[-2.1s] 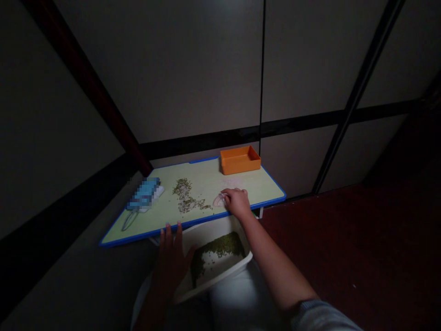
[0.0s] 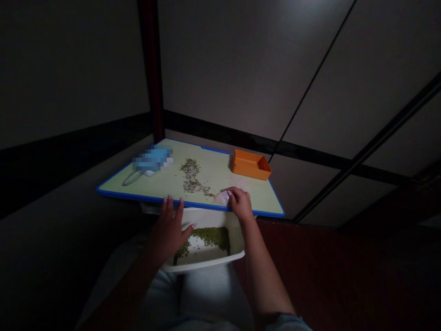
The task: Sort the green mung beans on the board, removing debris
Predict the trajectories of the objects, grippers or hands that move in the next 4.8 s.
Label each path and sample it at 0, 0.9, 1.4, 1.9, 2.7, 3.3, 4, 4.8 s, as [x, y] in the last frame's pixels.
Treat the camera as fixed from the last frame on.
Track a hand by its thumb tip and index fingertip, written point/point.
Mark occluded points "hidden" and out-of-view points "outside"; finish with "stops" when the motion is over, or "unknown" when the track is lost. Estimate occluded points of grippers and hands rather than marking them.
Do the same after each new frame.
small clear pinkish plastic scraper: [221, 198] [218, 197] [216, 197] [207, 195] [225, 191] [218, 192] [215, 195] [222, 193]
right hand: [230, 193]/[225, 191] [227, 194]/[222, 191] [226, 194]/[220, 191] [217, 193]/[212, 191] [235, 192]/[231, 187] [226, 192]/[224, 187] [222, 195]/[217, 191] [231, 193]/[227, 188]

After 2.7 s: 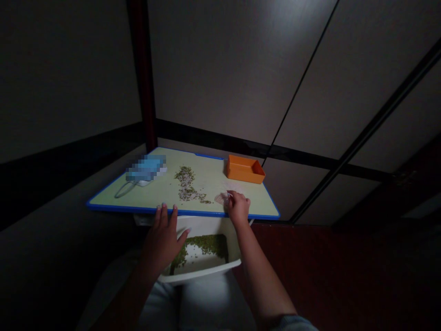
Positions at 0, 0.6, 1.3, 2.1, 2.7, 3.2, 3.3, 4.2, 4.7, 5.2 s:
small clear pinkish plastic scraper: [221, 198] [214, 198] [211, 202] [218, 199] [224, 196] [216, 204] [214, 206] [219, 203] [224, 197] [226, 196]
right hand: [231, 198]/[227, 193] [223, 198]/[220, 193] [219, 202]/[213, 198] [227, 199]/[223, 194] [232, 196]/[230, 194] [219, 204]/[219, 205] [216, 206]/[217, 207] [221, 203]/[217, 200] [226, 200]/[223, 196] [228, 199]/[225, 196]

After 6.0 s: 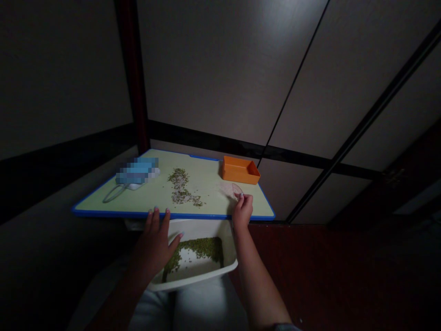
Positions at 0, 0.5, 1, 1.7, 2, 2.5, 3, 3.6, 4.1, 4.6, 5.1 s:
small clear pinkish plastic scraper: [237, 191] [210, 196] [197, 195] [202, 200] [208, 198] [215, 194] [203, 197] [215, 199] [212, 201] stops
right hand: [243, 195]/[240, 197] [218, 196]/[216, 197] [204, 190]/[203, 193] [208, 199]/[209, 199] [212, 197]/[214, 197] [223, 190]/[223, 193] [210, 194]/[209, 195] [222, 196]/[220, 198] stops

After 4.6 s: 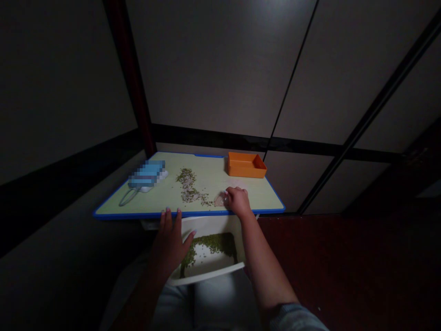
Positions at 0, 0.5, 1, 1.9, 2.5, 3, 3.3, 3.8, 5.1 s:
small clear pinkish plastic scraper: [220, 199] [220, 197] [217, 198] [215, 199] [214, 200] [214, 201] [215, 199] [213, 201] [210, 200]
right hand: [227, 194]/[226, 197] [228, 192]/[227, 195] [224, 193]/[224, 196] [222, 193]/[221, 196] [222, 194]/[220, 196] [222, 194]/[221, 197] [223, 193]/[222, 196] [220, 195]/[219, 197] [218, 194]/[217, 197]

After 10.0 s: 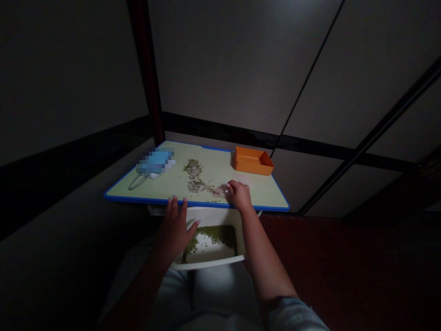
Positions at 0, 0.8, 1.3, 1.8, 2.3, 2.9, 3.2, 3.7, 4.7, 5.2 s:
small clear pinkish plastic scraper: [221, 190] [212, 195] [213, 195] [213, 191] [207, 189] [203, 192] [202, 192] [201, 192] [196, 195] [197, 194]
left hand: [196, 220]/[186, 201] [195, 219]/[186, 200] [195, 218]/[185, 200] [195, 218]/[184, 200] [190, 220]/[178, 202] [189, 220]/[178, 202] [190, 220]/[178, 201] stops
right hand: [228, 185]/[226, 188] [218, 189]/[219, 191] [219, 189]/[219, 191] [221, 187]/[221, 189] [214, 185]/[215, 188] [212, 186]/[212, 189] [211, 186]/[211, 189] [209, 186]/[210, 189] [203, 188]/[205, 190] [205, 188]/[205, 191]

